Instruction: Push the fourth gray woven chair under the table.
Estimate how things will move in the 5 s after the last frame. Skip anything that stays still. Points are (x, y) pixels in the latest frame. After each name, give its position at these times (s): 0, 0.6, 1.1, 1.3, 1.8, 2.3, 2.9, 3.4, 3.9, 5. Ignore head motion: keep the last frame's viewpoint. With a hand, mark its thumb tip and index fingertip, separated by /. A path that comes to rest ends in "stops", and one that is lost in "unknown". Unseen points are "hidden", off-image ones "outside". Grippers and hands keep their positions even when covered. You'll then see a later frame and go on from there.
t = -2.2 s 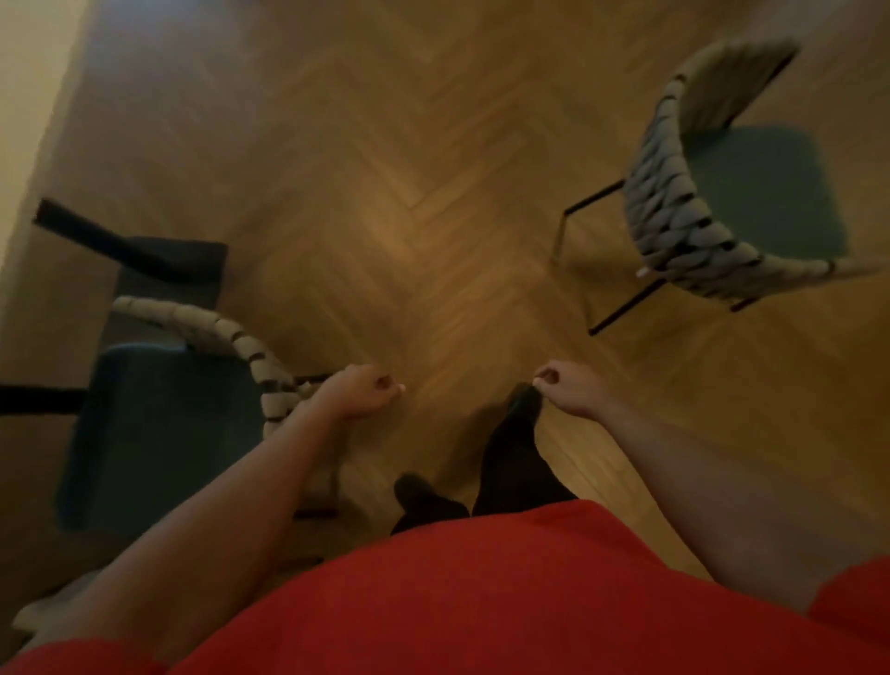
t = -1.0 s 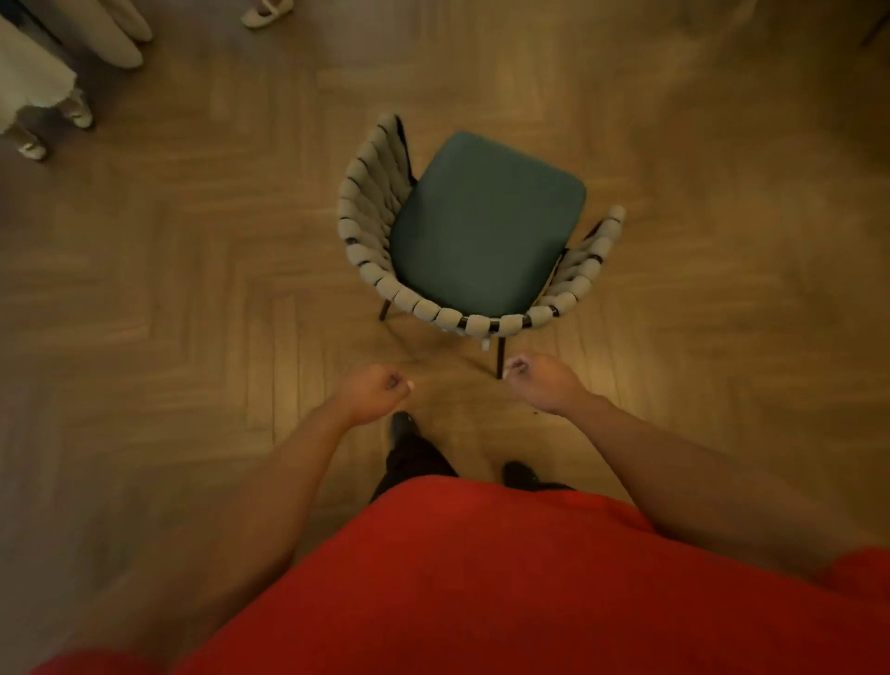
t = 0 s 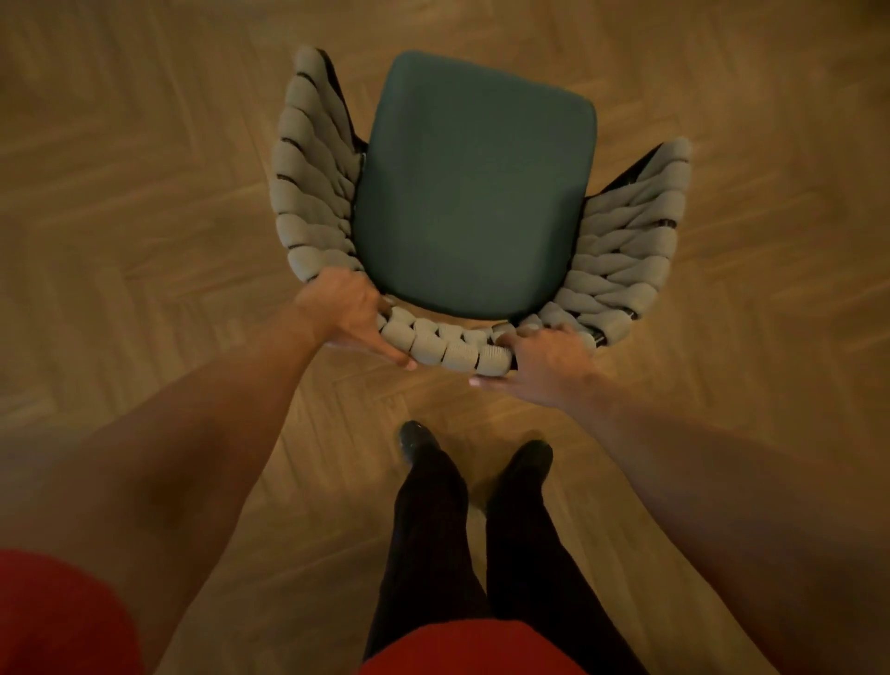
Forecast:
gray woven chair with teal seat: (473, 209) (429, 250) (432, 274) (441, 280) (460, 312) (476, 308) (502, 302) (455, 310) (483, 296) (461, 421)
left hand: (420, 368)/(386, 319) (447, 443)/(398, 397) (534, 447)/(460, 431) (569, 437)/(489, 433) (660, 387)/(579, 415) (669, 347)/(584, 375) (681, 282)/(617, 330) (625, 274)/(574, 328) (637, 220)/(595, 291) (557, 306)/(562, 363)
right hand: (468, 379)/(502, 346) (495, 432)/(506, 380) (571, 412)/(553, 362) (596, 397)/(570, 351) (652, 331)/(610, 299) (651, 295)/(612, 265) (658, 234)/(598, 223) (604, 225)/(547, 226) (601, 177)/(542, 198) (501, 278)/(459, 299)

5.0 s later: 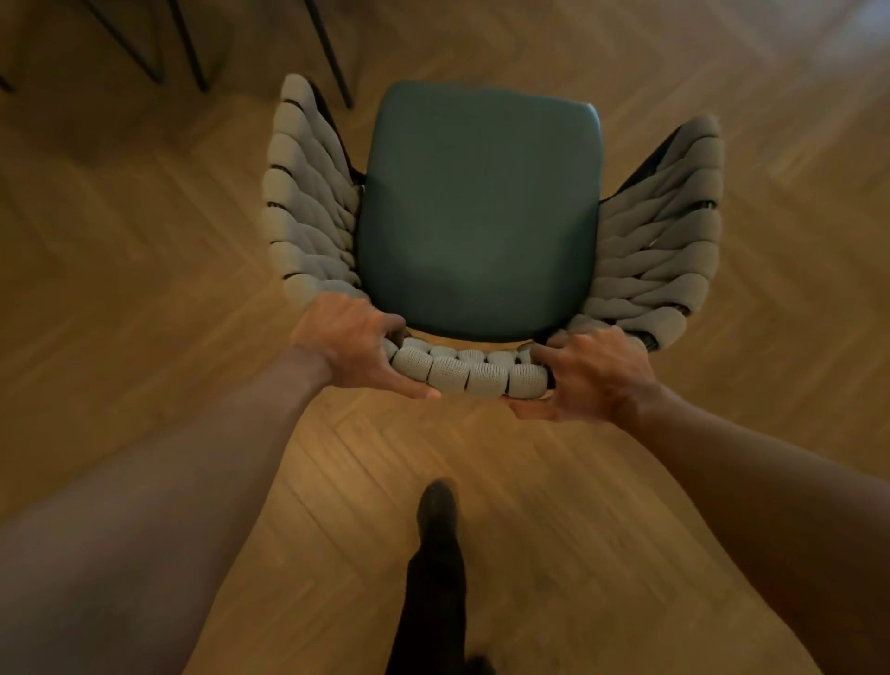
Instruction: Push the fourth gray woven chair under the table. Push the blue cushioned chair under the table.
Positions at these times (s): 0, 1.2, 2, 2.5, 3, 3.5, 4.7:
gray woven chair with teal seat: (484, 234) (503, 48) outside outside outside outside outside
left hand: (436, 393)/(391, 344) (461, 29)/(421, 17) outside outside outside outside outside
right hand: (507, 402)/(532, 366) (520, 40)/(536, 52) outside outside outside outside outside

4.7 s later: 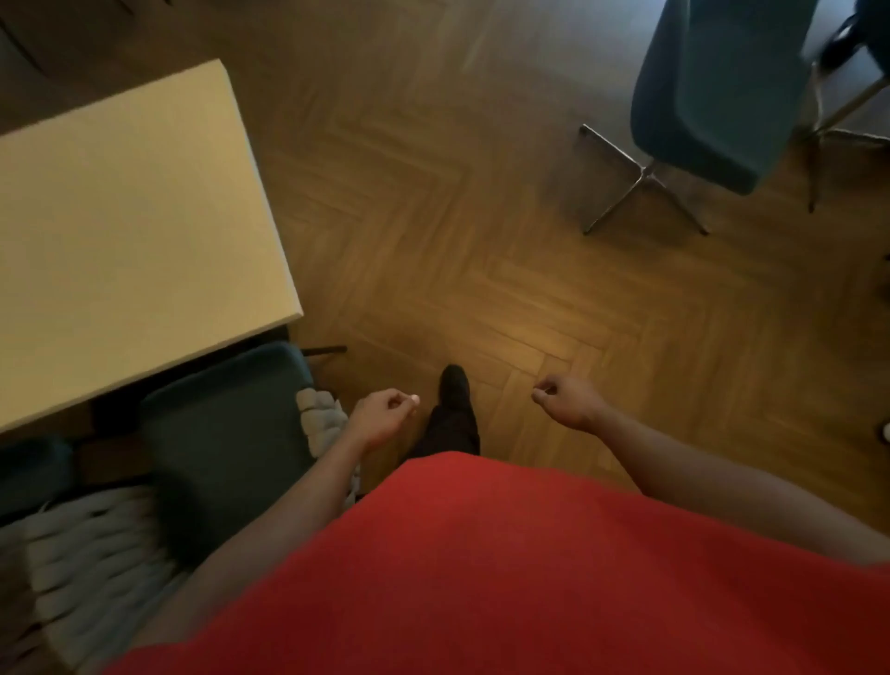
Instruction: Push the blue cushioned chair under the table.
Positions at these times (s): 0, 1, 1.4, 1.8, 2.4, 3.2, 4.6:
blue cushioned swivel chair: (723, 90) (723, 90) (712, 95) (709, 117) (687, 131) (678, 137) (662, 141)
left hand: (417, 398)/(414, 411) (566, 19)/(552, 34) outside outside outside outside outside
right hand: (533, 391)/(535, 394) (643, 88)/(641, 99) outside outside/(685, 0) outside/(669, 16) outside outside

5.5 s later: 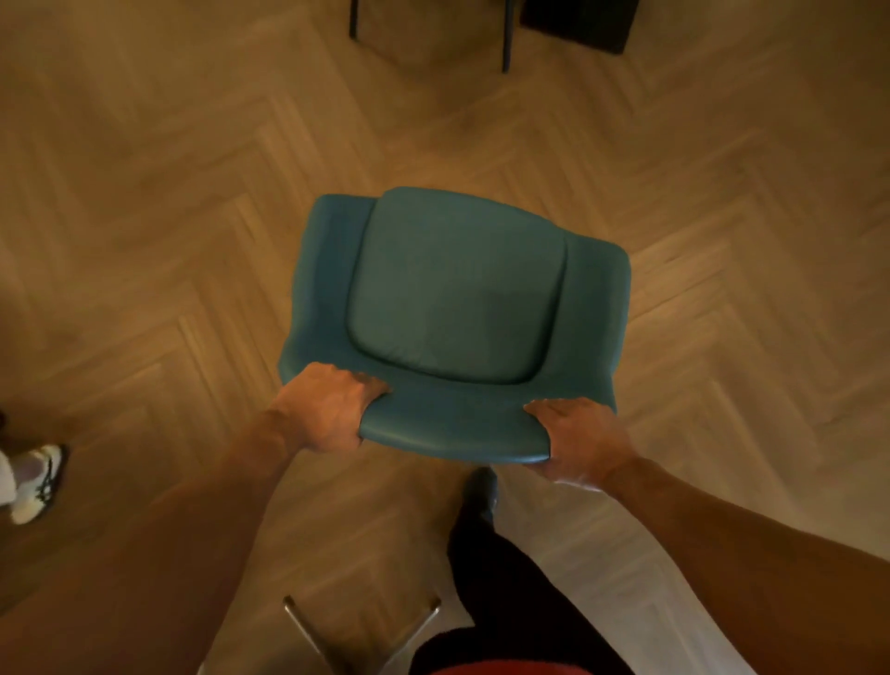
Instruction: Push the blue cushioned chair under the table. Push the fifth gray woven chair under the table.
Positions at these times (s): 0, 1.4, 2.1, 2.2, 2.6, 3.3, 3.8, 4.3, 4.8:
blue cushioned swivel chair: (456, 320) outside outside outside outside outside outside hidden hidden
left hand: (370, 433)/(390, 394) (483, 85)/(493, 86) (560, 45)/(583, 35) (560, 44)/(583, 34) (570, 41)/(584, 33) (865, 18)/(853, 13) outside outside outside
right hand: (522, 464)/(536, 423) (604, 119)/(607, 118) (684, 86)/(680, 84) (686, 84)/(681, 82) (697, 72)/(693, 82) outside outside outside outside

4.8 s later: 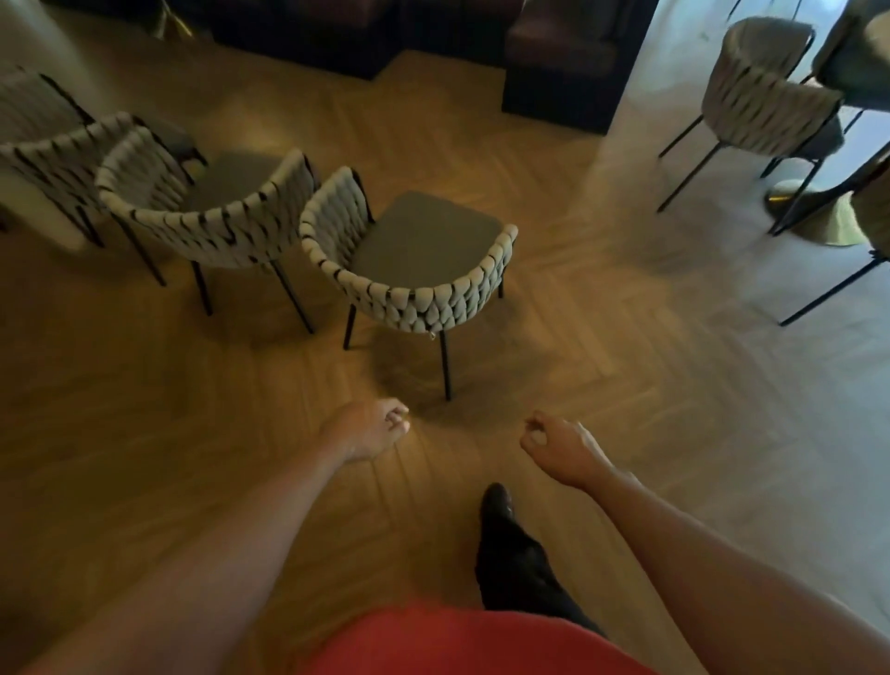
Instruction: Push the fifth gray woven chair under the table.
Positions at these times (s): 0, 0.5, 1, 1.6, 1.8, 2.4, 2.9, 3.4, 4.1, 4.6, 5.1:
gray woven chair with gray seat: (414, 257) (414, 257) (416, 261) (422, 265) (427, 271) (428, 294) (433, 302) (432, 310) (447, 320) (446, 319) (432, 318)
left hand: (409, 424)/(407, 413) (343, 292)/(343, 280) (313, 260)/(327, 251) (328, 284)/(335, 279) (348, 301)/(353, 291) (411, 355)/(403, 348) (465, 366)/(454, 361) (497, 352)/(481, 348) (559, 315)/(540, 317) (563, 308)/(536, 313) (536, 253)/(521, 271)
right hand: (521, 435)/(526, 425) (442, 293)/(447, 290) (393, 299)/(406, 294) (409, 312)/(417, 305) (434, 315)/(442, 309) (491, 328)/(478, 321) (527, 313)/(515, 314) (538, 290)/(530, 288) (554, 246)/(532, 251) (553, 243)/(533, 250) (502, 203)/(481, 222)

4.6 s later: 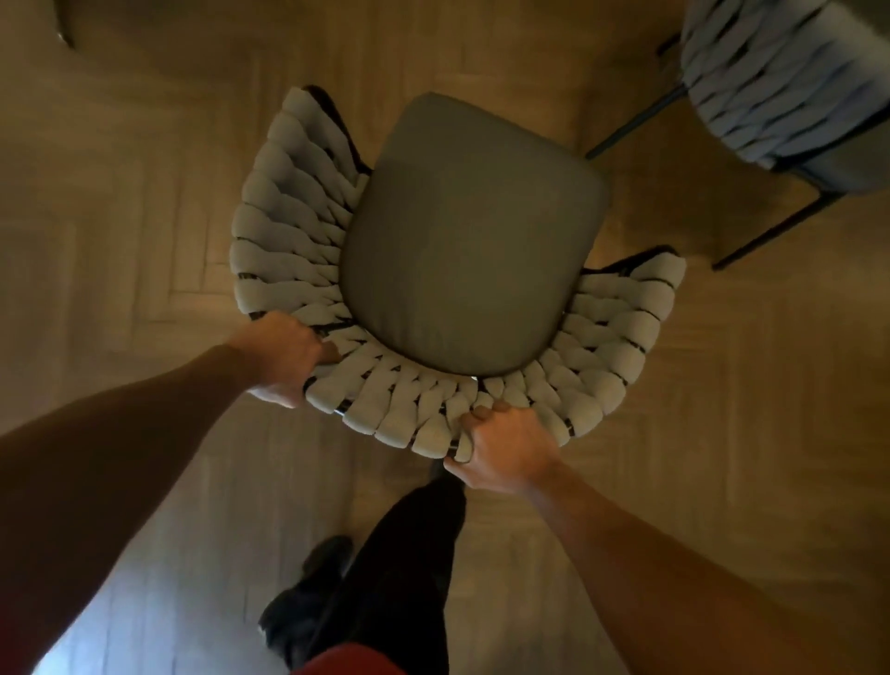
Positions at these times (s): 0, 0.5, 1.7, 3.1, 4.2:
gray woven chair with gray seat: (459, 271) (492, 247) outside outside outside
left hand: (311, 394)/(341, 358) (442, 416)/(434, 380) (457, 118)/(413, 120) outside outside
right hand: (443, 458)/(466, 425) (583, 410)/(575, 367) (544, 25)/(514, 43) outside outside

